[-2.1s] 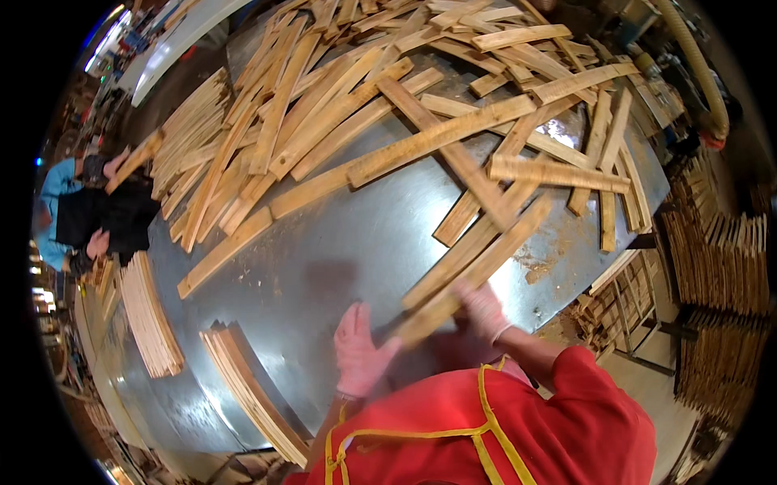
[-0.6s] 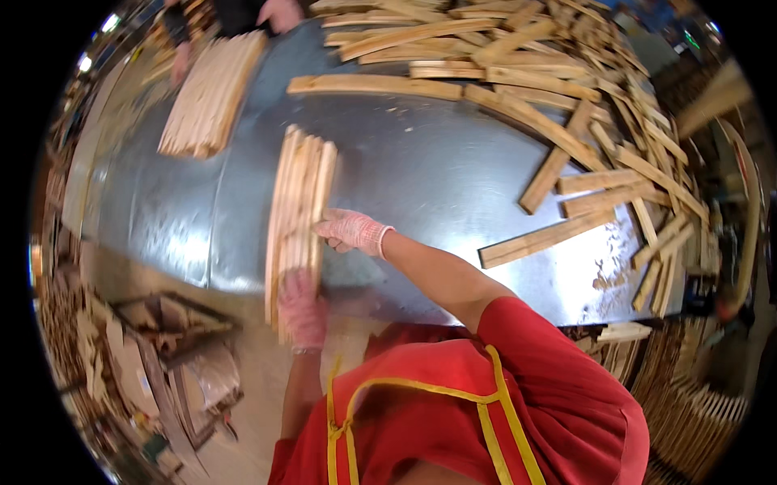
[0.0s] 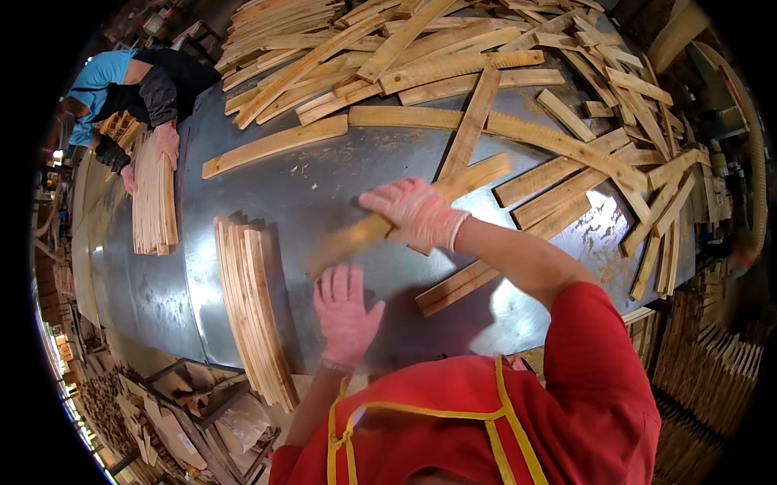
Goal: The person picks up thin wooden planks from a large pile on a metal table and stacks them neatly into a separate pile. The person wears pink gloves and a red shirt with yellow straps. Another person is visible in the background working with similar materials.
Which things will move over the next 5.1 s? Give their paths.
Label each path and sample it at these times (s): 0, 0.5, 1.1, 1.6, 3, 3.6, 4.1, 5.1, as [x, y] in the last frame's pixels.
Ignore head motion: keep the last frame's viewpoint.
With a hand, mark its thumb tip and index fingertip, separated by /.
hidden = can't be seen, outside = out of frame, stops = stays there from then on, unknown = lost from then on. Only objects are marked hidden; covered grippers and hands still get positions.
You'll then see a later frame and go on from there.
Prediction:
thin wooden plank: [504, 255] [504, 255] [504, 255] [504, 255] [504, 255] [520, 244] [359, 279] hidden
thin wooden plank: [409, 215] [345, 245] [268, 330] [270, 321] hidden hidden hidden hidden
thin wooden plank: [571, 147] [533, 153] [275, 305] [281, 317] hidden hidden hidden hidden
thin wooden plank: [461, 148] [461, 148] [461, 148] [453, 167] [285, 320] [287, 326] [287, 326] hidden
thin wooden plank: hidden hidden hidden hidden [540, 166] [507, 143] [457, 221] [303, 324]
thin wooden plank: hidden hidden hidden [551, 185] [551, 185] [551, 185] [551, 185] [568, 167]
thin wooden plank: hidden hidden hidden [562, 202] [562, 202] [562, 202] [562, 202] [581, 187]
left hand: [377, 303]/[353, 264] [345, 315]/[325, 290] [311, 354]/[283, 337] [350, 343]/[321, 316] [335, 368]/[310, 342] [449, 308]/[450, 274] [353, 381]/[335, 359] [372, 349]/[353, 319]
right hand: [394, 227]/[372, 203] [531, 163]/[542, 146] [283, 296]/[298, 304] [439, 213]/[429, 206] [308, 337]/[307, 316] [538, 165]/[528, 127] [450, 202]/[455, 162] [539, 187]/[531, 171]

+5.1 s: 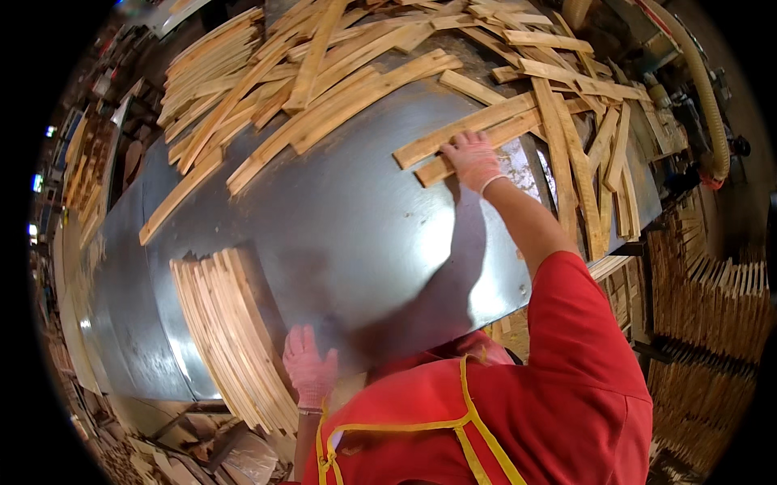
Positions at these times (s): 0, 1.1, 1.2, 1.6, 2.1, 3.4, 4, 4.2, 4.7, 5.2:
thin wooden plank: [467, 130] [290, 357] [268, 371] [233, 364] hidden hidden hidden hidden hidden hidden
thin wooden plank: [486, 144] [461, 217] [393, 264] [254, 342] [270, 352] [270, 352] [270, 352] hidden hidden hidden
thin wooden plank: hidden hidden hidden [392, 196] [446, 136] [197, 352] [223, 352] stops
thin wooden plank: hidden hidden hidden hidden hidden [420, 128] [357, 244] [314, 327] hidden hidden
left hand: [331, 354]/[306, 328] [335, 380]/[319, 361] [335, 396]/[320, 379] [325, 377]/[288, 362] [322, 373]/[290, 357] [232, 404]/[234, 398] [292, 431]/[300, 427] [298, 420]/[308, 421] [271, 365]/[265, 366] [328, 346]/[291, 339]
right hand: [458, 162]/[448, 149] [458, 192]/[470, 164] [398, 230]/[397, 232] [279, 325]/[283, 309] [461, 141]/[446, 112] [420, 139]/[433, 104] [336, 212]/[342, 221] [299, 313]/[304, 301] [293, 281]/[292, 253] [235, 239]/[214, 217]

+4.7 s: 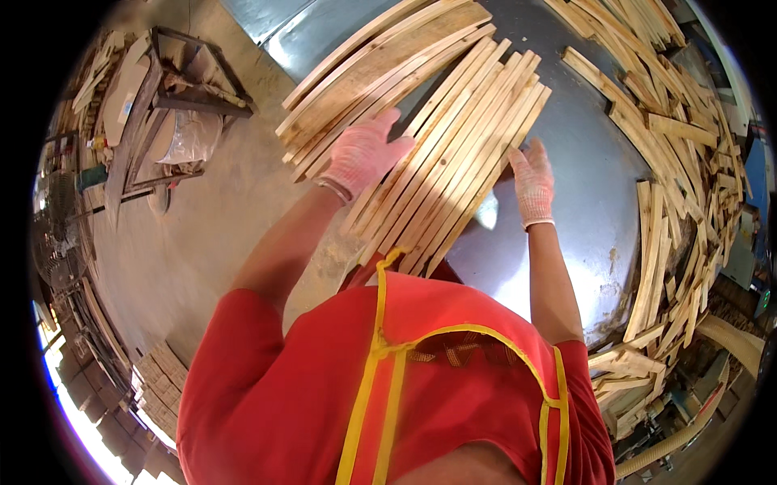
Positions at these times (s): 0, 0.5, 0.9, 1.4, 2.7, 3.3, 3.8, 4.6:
bundle of wooden planks: [449, 158] [455, 148] [453, 152] [448, 145] [459, 134] [447, 129] [436, 142] [436, 142]
thin wooden plank: hidden hidden [522, 103] [680, 161] hidden hidden hidden hidden
thin wooden plank: hidden hidden hidden hidden hidden [656, 286] [587, 243] [398, 64]
thin wooden plank: hidden hidden hidden hidden hidden [651, 250] [643, 278] [463, 167]
left hand: [410, 143]/[393, 130] [451, 202]/[443, 157] [476, 173]/[471, 118] [445, 124]/[427, 88] [403, 129]/[417, 98] [434, 238]/[462, 215] [547, 281]/[547, 272] [335, 128]/[337, 100]
right hand: [510, 146]/[527, 135] [526, 66]/[537, 35] [554, 143]/[571, 116] [650, 187]/[640, 163] [462, 190]/[484, 162] [632, 284]/[650, 293] [607, 308]/[620, 307] [450, 179]/[465, 171]

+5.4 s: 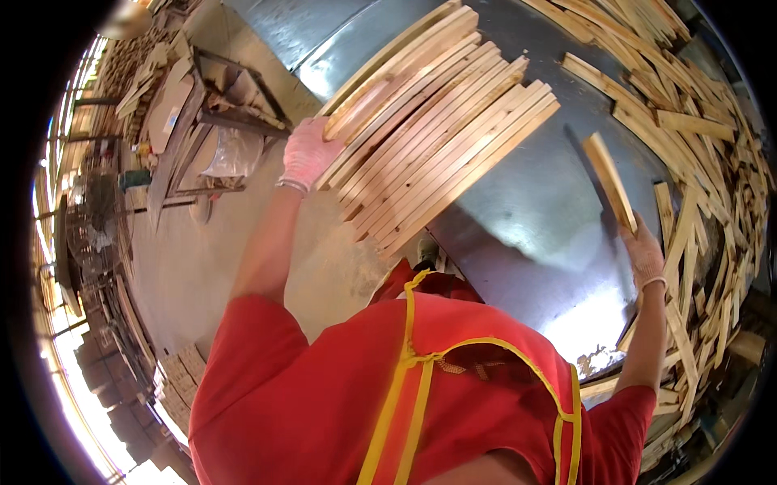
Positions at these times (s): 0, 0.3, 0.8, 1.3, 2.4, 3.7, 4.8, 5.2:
thin wooden plank: [613, 188] [504, 191] [486, 182] [486, 182] hidden hidden hidden hidden
thin wooden plank: hidden [643, 258] [642, 252] [524, 202] [496, 179] hidden hidden hidden
thin wooden plank: hidden hidden [409, 117] [418, 88] [433, 94] hidden hidden hidden
thin wooden plank: hidden hidden hidden hidden [639, 327] [519, 214] hidden hidden
small bunch of wooden planks: hidden hidden hidden hidden hidden hidden [486, 177] [521, 189]
left hand: [341, 141]/[330, 123] [333, 181]/[322, 183] [317, 164]/[341, 176] [362, 147]/[360, 115] [398, 144]/[396, 114] [375, 245]/[365, 230] [412, 268]/[397, 233] [430, 261]/[421, 203]
right hand: [622, 236]/[630, 217] [519, 168]/[522, 172] [629, 239]/[655, 241] [496, 236]/[533, 217] [460, 197]/[490, 190] [490, 221]/[510, 209] [471, 197]/[473, 189] [532, 229]/[534, 217]

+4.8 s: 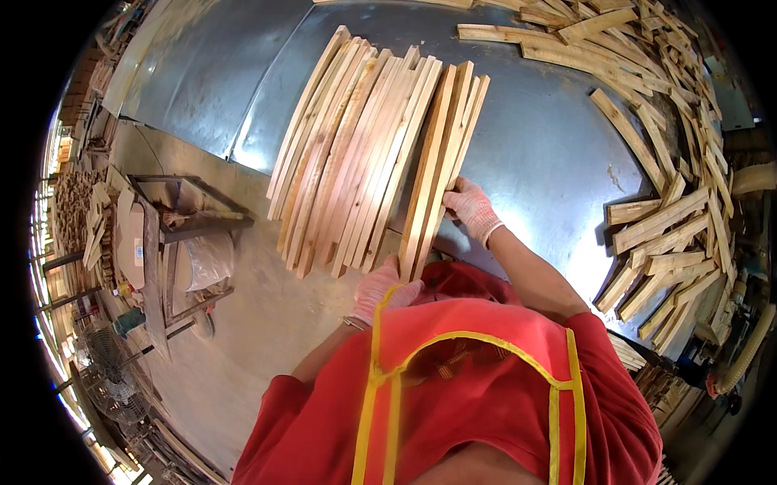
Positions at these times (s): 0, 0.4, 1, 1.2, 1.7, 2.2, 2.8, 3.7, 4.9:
small bunch of wooden planks: [442, 170] [478, 164] [582, 163] [672, 84] [685, 43] [685, 43] hidden hidden hidden
thin wooden plank: hidden hidden [448, 156] [442, 144] [434, 155] [393, 166] hidden hidden hidden
thin wooden plank: hidden hidden hidden hidden [655, 163] [418, 166] [436, 171] hidden hidden
thin wooden plank: hidden hidden hidden hidden [695, 201] [695, 201] [560, 221] [430, 176] hidden
thin wooden plank: hidden hidden hidden hidden [628, 137] [628, 137] [628, 137] [519, 191] [466, 161]
left hand: [418, 282]/[389, 258] [430, 267]/[397, 220] [429, 216]/[405, 187] [424, 207]/[406, 173] [396, 220]/[392, 193] [402, 231]/[389, 198] [525, 244]/[535, 200] [417, 212]/[406, 172] [436, 226]/[422, 193]
right hand: [438, 193]/[436, 186] [506, 193]/[502, 183] [593, 189]/[590, 165] [701, 110]/[699, 101] [627, 203]/[647, 192] [416, 213]/[411, 180] [574, 199]/[569, 171] [570, 213]/[576, 197] [499, 193]/[515, 168]

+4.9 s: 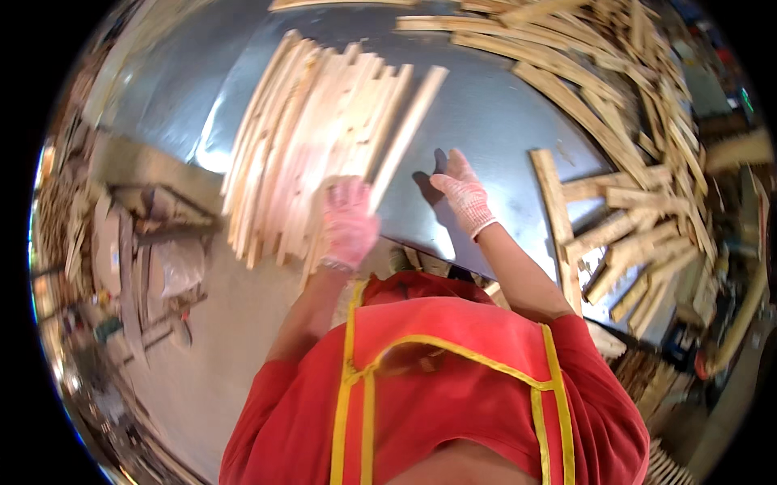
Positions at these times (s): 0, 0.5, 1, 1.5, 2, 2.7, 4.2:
thin wooden plank: [401, 148] [371, 168] hidden hidden hidden hidden hidden
thin wooden plank: [557, 228] [529, 200] [388, 166] [382, 178] hidden hidden hidden
thin wooden plank: hidden [620, 190] [613, 186] [482, 180] [401, 150] [382, 170] hidden
thin wooden plank: hidden hidden hidden hidden [631, 134] [436, 181] [377, 172]
left hand: [376, 214]/[360, 182] [475, 231]/[463, 187] [367, 201]/[366, 173] [466, 223]/[464, 211] [376, 222]/[371, 190] [382, 219]/[369, 192] [349, 192]/[340, 157]
right hand: [435, 176]/[453, 152] [519, 182]/[542, 160] [608, 171]/[625, 170] [513, 179]/[500, 166] [623, 173]/[640, 165] [402, 254]/[417, 235] [577, 132]/[591, 116]

